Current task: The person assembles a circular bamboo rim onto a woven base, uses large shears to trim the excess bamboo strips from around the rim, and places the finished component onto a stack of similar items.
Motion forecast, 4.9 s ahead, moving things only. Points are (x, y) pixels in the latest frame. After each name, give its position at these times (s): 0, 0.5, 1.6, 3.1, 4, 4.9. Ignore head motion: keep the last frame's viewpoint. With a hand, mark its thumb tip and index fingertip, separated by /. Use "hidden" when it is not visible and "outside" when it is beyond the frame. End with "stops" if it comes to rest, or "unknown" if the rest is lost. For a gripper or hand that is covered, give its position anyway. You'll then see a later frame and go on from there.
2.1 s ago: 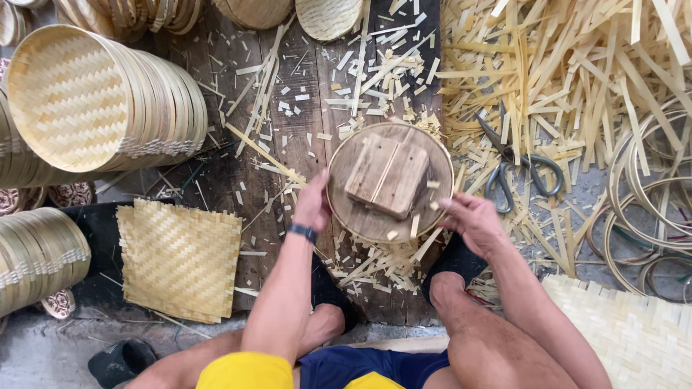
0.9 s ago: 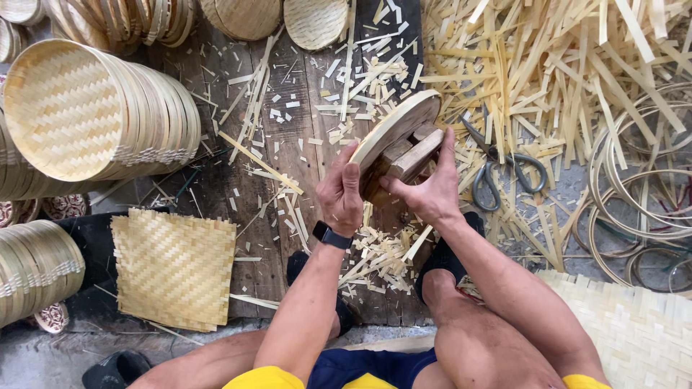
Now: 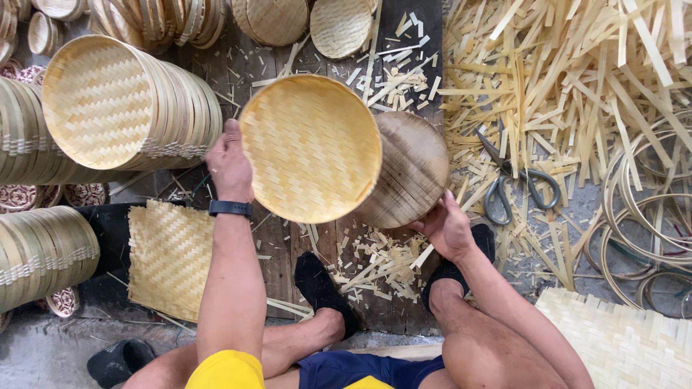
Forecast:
round wooden mold: (398, 170) hidden (367, 174) (367, 174) (367, 174) hidden
round woven bamboo tray: (310, 148) (367, 165) (229, 70) (89, 98) stops
square woven bamboo mat: (175, 260) (175, 260) (175, 260) (172, 263) (154, 257) (380, 182)
left hand: (230, 121)/(250, 134) (296, 125)/(314, 131) (224, 156)/(235, 145) (233, 282)/(190, 264) (186, 271)/(187, 266) (359, 222)/(341, 198)
right hand: (450, 191)/(420, 185) (427, 228)/(428, 224) (432, 222)/(436, 219) (433, 235)/(434, 224) (420, 237)/(417, 229) (447, 174)/(453, 172)

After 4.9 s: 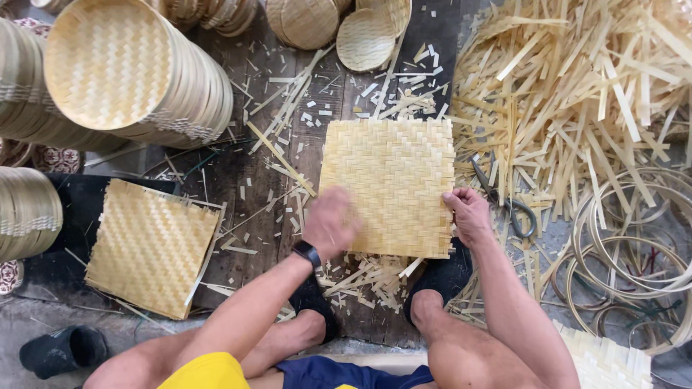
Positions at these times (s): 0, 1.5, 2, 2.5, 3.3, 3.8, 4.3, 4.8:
square woven bamboo mat: (388, 188) (408, 164) stops
thin bamboo hoop: hidden outside (480, 228) (426, 138) (424, 295) (420, 208) (433, 202) (409, 192)
left hand: (360, 223)/(348, 198) (315, 152)/(291, 136) (405, 146)/(425, 150) (418, 202)/(430, 185) (376, 127)/(372, 179) (364, 132)/(365, 159) (367, 129)/(370, 159) (329, 116)/(331, 144)
right hand: (444, 194)/(449, 195) (663, 300)/(669, 305) (483, 286)/(498, 242) (417, 202)/(428, 176) (376, 199)/(385, 193) (448, 140)/(498, 149) (484, 122)/(527, 137) (521, 116)/(484, 145)

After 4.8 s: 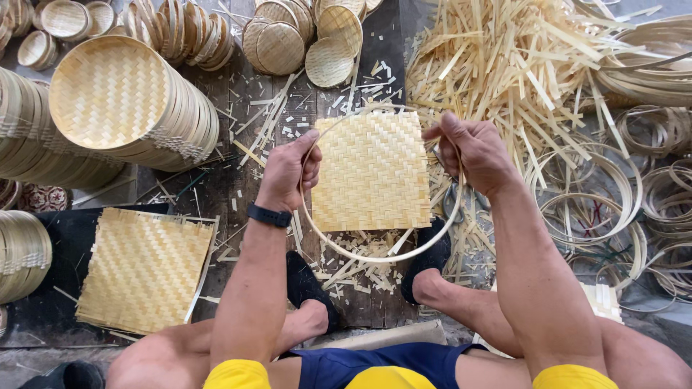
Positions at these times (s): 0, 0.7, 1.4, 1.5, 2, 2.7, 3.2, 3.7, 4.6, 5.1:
thin bamboo hoop: (382, 184) (380, 205) (371, 155) (376, 142) (380, 188) (369, 188) (369, 194) (367, 195) (367, 197) (372, 196)
left hand: (312, 132)/(315, 154) (328, 142)/(320, 166) (280, 133)/(301, 152) (285, 146)/(305, 161) (300, 158)/(305, 180) (319, 190)/(315, 186) (321, 206)/(315, 199) (321, 207)/(314, 200) (318, 197)/(315, 198) (368, 157)/(366, 155)
right hand: (450, 115)/(430, 141) (429, 135)/(450, 165) (457, 128)/(448, 157) (464, 123)/(457, 155) (441, 132)/(447, 162) (417, 182)/(423, 179) (416, 186)/(419, 183) (413, 188)/(417, 186) (412, 189)/(416, 187) (350, 250)/(348, 211)

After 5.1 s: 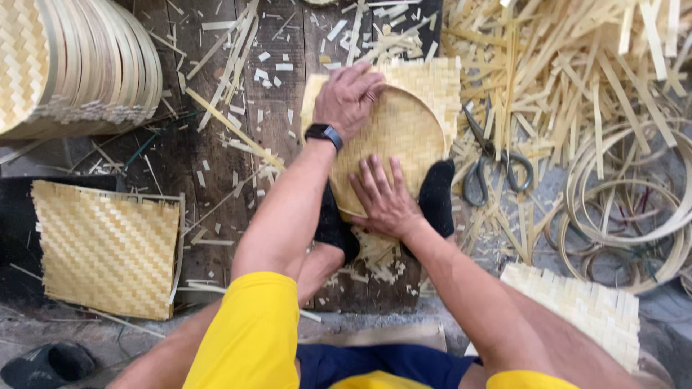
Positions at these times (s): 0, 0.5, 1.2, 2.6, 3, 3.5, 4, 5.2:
square woven bamboo mat: (387, 140) (388, 145) (383, 138) (377, 150) (383, 153) (379, 159) (375, 154) (378, 144)
left hand: (386, 90)/(382, 82) (381, 88)/(377, 86) (387, 79)/(380, 82) (385, 76)/(366, 88) (315, 98)/(300, 93) (320, 109)/(323, 128) (290, 119)/(283, 121) (280, 130)/(304, 129)
right hand: (351, 220)/(351, 172) (340, 211)/(342, 181) (398, 87)/(402, 85) (420, 84)/(419, 114) (334, 98)/(351, 87) (329, 98)/(361, 102) (449, 91)/(460, 83) (481, 137)/(445, 131)

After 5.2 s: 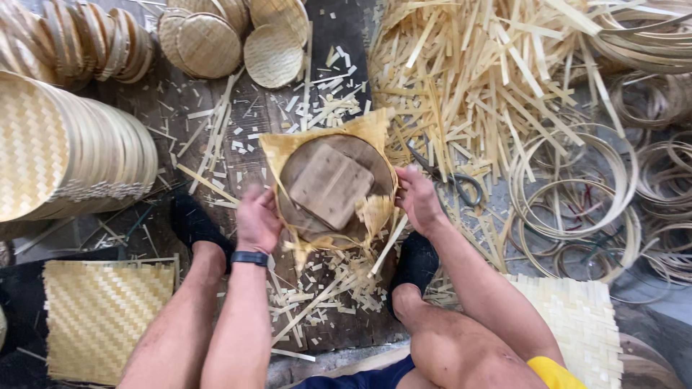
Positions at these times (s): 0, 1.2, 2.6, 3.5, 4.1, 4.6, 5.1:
round wooden mold: (334, 186) (316, 207) (336, 208) (339, 206) (338, 209) (322, 195) (321, 201)
square woven bamboo mat: (333, 186) (322, 205) (334, 204) (341, 210) (339, 212) (322, 199) (317, 201)
thin bamboo hoop: (335, 188) (322, 208) (333, 209) (336, 211) (336, 211) (320, 199) (318, 205)
large metal shears: (443, 178) (444, 192) (411, 192) (411, 180) (406, 182) (391, 162) (376, 166)
left hand: (254, 188)/(275, 185) (360, 216)/(359, 190) (340, 245)/(330, 177) (364, 241)/(330, 180) (349, 241)/(332, 175) (357, 202)/(291, 161) (350, 218)/(312, 163)
right hand: (412, 166)/(387, 167) (441, 227)/(445, 220) (396, 216)/(405, 226) (409, 198)/(432, 186) (414, 187)/(421, 178) (388, 176)/(407, 157) (386, 173)/(400, 149)

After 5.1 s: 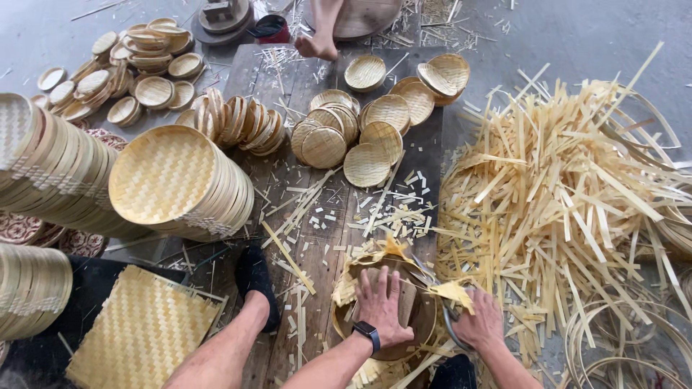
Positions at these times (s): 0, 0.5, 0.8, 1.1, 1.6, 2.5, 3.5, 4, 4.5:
large metal shears: (443, 297) (450, 305) (454, 311) (457, 311) (452, 309) (454, 316) (445, 312) (449, 312) (456, 322)
left hand: (410, 333)/(392, 270) (394, 349)/(413, 284) (401, 334)/(387, 266) (387, 341)/(399, 275) (410, 325)/(368, 264) (407, 341)/(383, 275) (391, 355)/(406, 286) (421, 339)/(395, 280) (409, 348)/(402, 287)
right hand: (453, 306)/(471, 288) (449, 310)/(469, 297) (449, 310)/(474, 303) (451, 309)/(471, 314) (448, 308)/(469, 313) (458, 325)/(481, 327) (466, 322)/(473, 318) (450, 313)/(475, 289) (484, 299)/(471, 299)

